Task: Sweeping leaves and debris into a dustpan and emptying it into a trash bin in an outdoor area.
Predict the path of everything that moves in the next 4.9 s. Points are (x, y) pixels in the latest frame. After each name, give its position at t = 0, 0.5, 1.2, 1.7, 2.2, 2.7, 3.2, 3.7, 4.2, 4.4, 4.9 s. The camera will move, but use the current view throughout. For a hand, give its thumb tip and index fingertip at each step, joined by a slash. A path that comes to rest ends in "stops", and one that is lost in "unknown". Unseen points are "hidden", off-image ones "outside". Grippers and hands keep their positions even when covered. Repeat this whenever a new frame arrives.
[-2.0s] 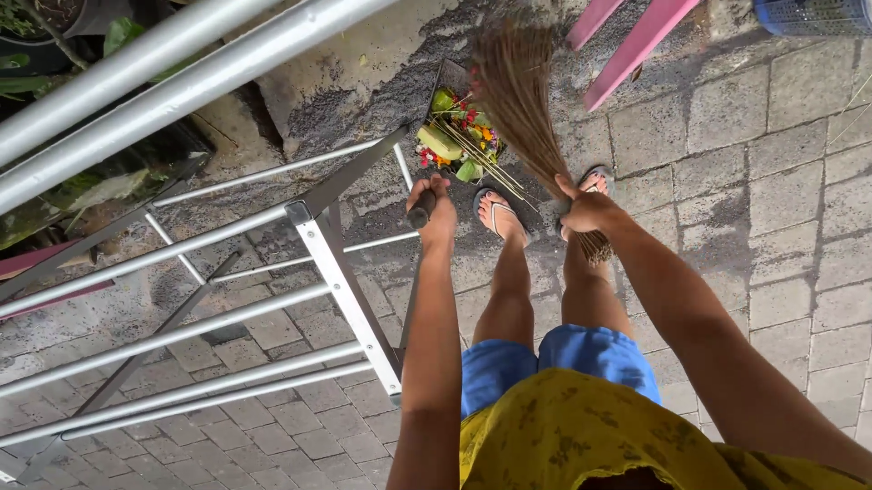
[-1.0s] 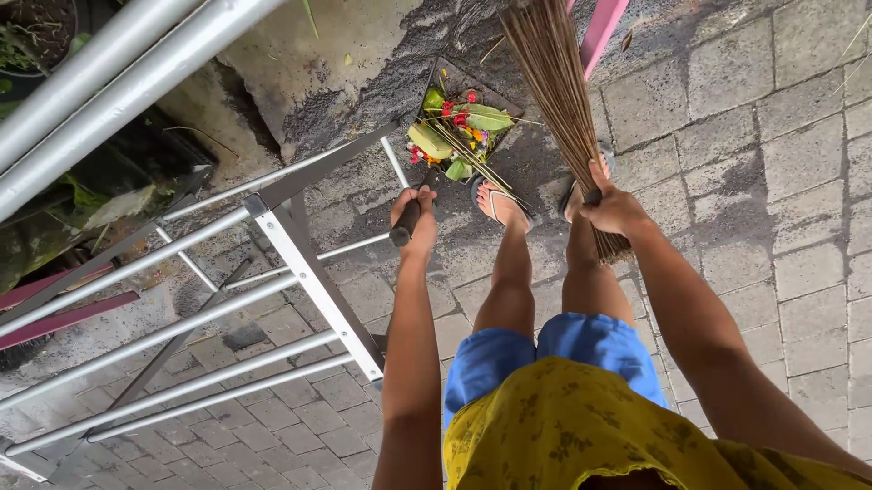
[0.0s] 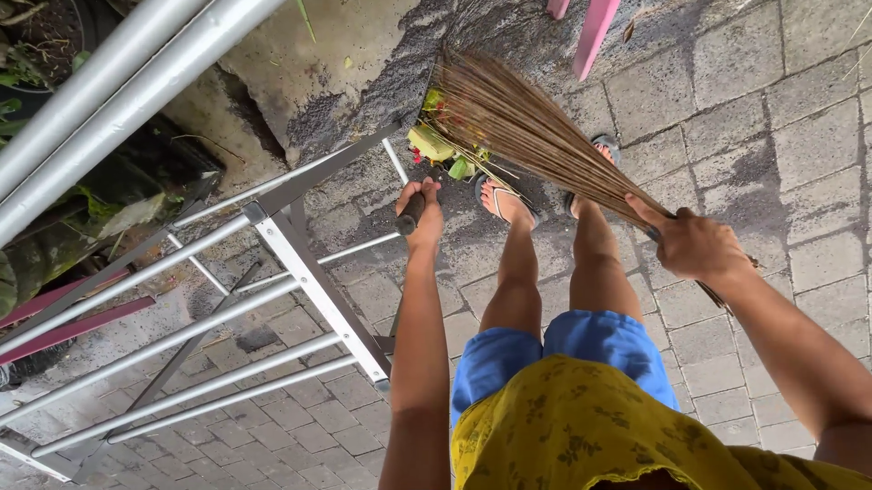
stick broom: (552, 147) (536, 151) (802, 149) (739, 177) (627, 225) (592, 233) (475, 164) (393, 108) (443, 106) (497, 159) (491, 181)
long-handled dustpan: (439, 136) (439, 142) (499, 141) (515, 144) (503, 147) (480, 161) (447, 174) (441, 167) (443, 165) (442, 179) (455, 190)
left hand: (429, 182)/(434, 191) (422, 189)/(433, 201) (478, 258)/(481, 278) (497, 226)/(499, 243) (500, 219)/(499, 229) (450, 264)/(453, 277) (427, 302)/(439, 312) (421, 286)/(436, 289) (425, 261)/(441, 260) (429, 270)/(445, 273) (445, 290)/(459, 294)
right hand: (658, 236)/(624, 192) (615, 221)/(591, 190) (850, 272)/(855, 206) (811, 292)/(804, 240) (673, 317)/(667, 271) (633, 327)/(631, 276) (562, 248)/(537, 190) (477, 87)/(431, 90) (543, 124)/(496, 108) (600, 195)/(559, 151) (596, 204)/(551, 181)

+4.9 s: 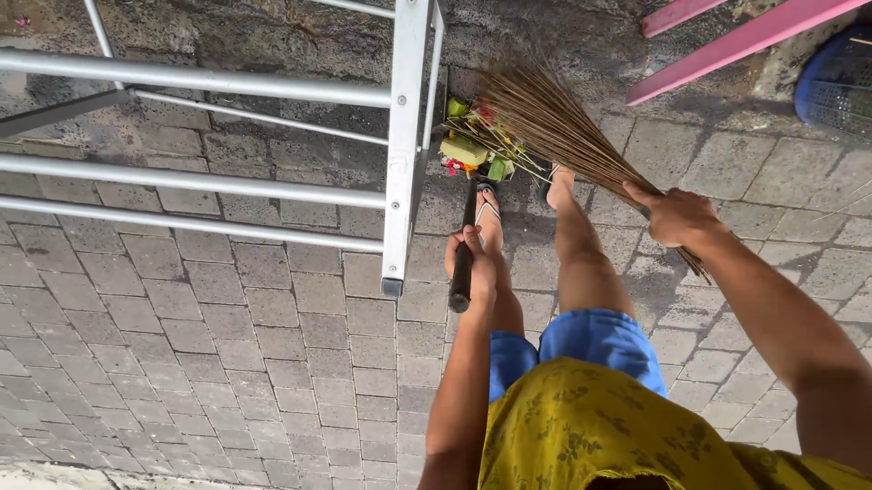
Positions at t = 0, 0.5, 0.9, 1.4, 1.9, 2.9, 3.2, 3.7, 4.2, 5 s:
stick broom: (572, 147) (557, 171) (600, 179) (600, 274) (598, 360) (342, 394) (326, 423) (294, 446) (324, 473) outside
silver metal drying rack: (211, 136) (211, 136) (211, 136) (211, 136) (211, 136) (12, 140) outside (29, 343) (344, 463) outside
left hand: (466, 230)/(476, 242) (474, 231)/(476, 244) (477, 231)/(474, 247) (452, 286)/(429, 258) (240, 298)/(223, 298) outside outside outside outside outside
right hand: (668, 224)/(629, 180) (605, 253)/(595, 210) (611, 290)/(615, 246) (603, 373)/(621, 325) (549, 386)/(575, 350) (300, 426)/(340, 412) (280, 451)/(325, 435) (258, 466)/(291, 454) (277, 488)/(294, 476) outside

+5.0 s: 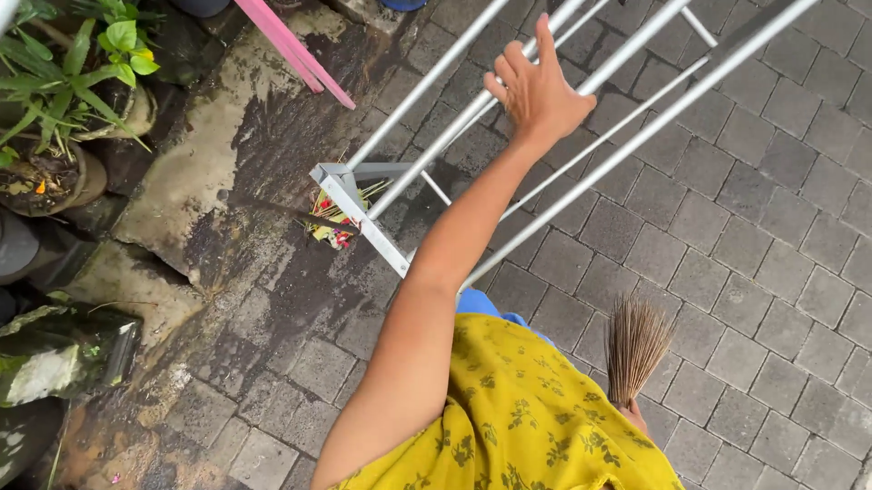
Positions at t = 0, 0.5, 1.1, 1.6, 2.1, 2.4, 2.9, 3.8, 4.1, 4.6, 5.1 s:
stick broom: (632, 357) (652, 205) (675, 33) (626, 46) (573, 100) (516, 161) (424, 155) (14, 350) outside outside (37, 348)
long-handled dustpan: (335, 218) (335, 218) (335, 218) (335, 218) (335, 218) (335, 218) (331, 213) (165, 386) (153, 384) (159, 371) (156, 376)
silver metal drying rack: (559, 102) outside outside outside (527, 55) stops
left hand: (596, 100)/(541, 19) outside outside outside (344, 127)/(321, 154) (272, 166)/(262, 211) (242, 273)/(259, 274) outside outside outside outside

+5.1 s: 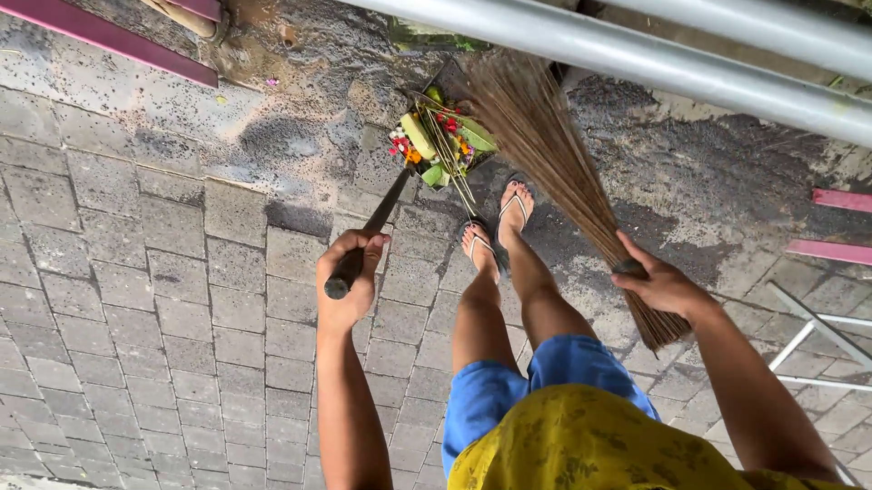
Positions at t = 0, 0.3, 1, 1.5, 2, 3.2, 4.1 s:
stick broom: (572, 184) (538, 204) (536, 249) (581, 226) (524, 252) (507, 351) (160, 229)
long-handled dustpan: (439, 136) (427, 135) (434, 136) (434, 133) (411, 135) (380, 166) (175, 221)
left hand: (378, 235)/(380, 259) (396, 233)/(392, 250) (415, 195)/(413, 220) (312, 201)/(324, 225) (326, 167)/(334, 189) (188, 358)/(228, 364) outside
right hand: (623, 282)/(622, 233) (538, 283)/(550, 242) (507, 322)/(530, 286) (558, 323)/(583, 277) (533, 358)/(549, 313) (522, 445)/(543, 390) (185, 294)/(205, 253)

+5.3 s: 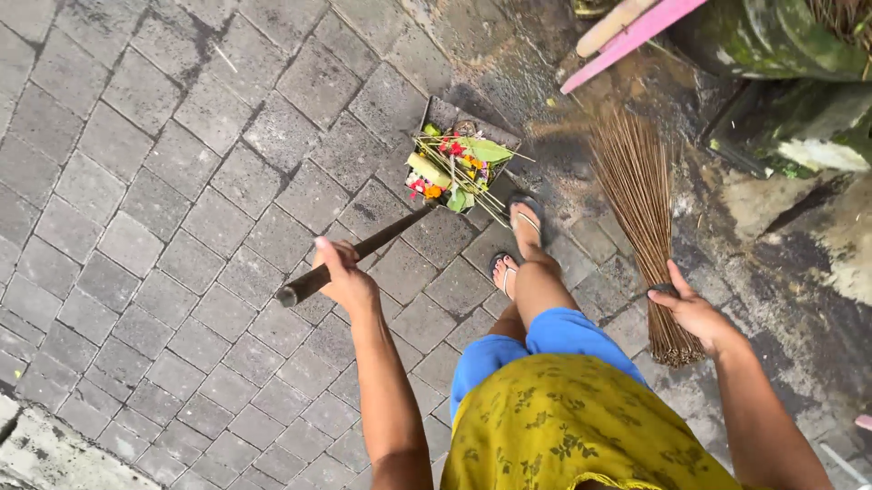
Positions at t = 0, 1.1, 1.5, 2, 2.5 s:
stick broom: (647, 231) outside outside outside outside
long-handled dustpan: (458, 161) outside outside outside outside
left hand: (320, 243)/(345, 264) outside unknown
right hand: (651, 293)/(668, 259) outside outside outside outside

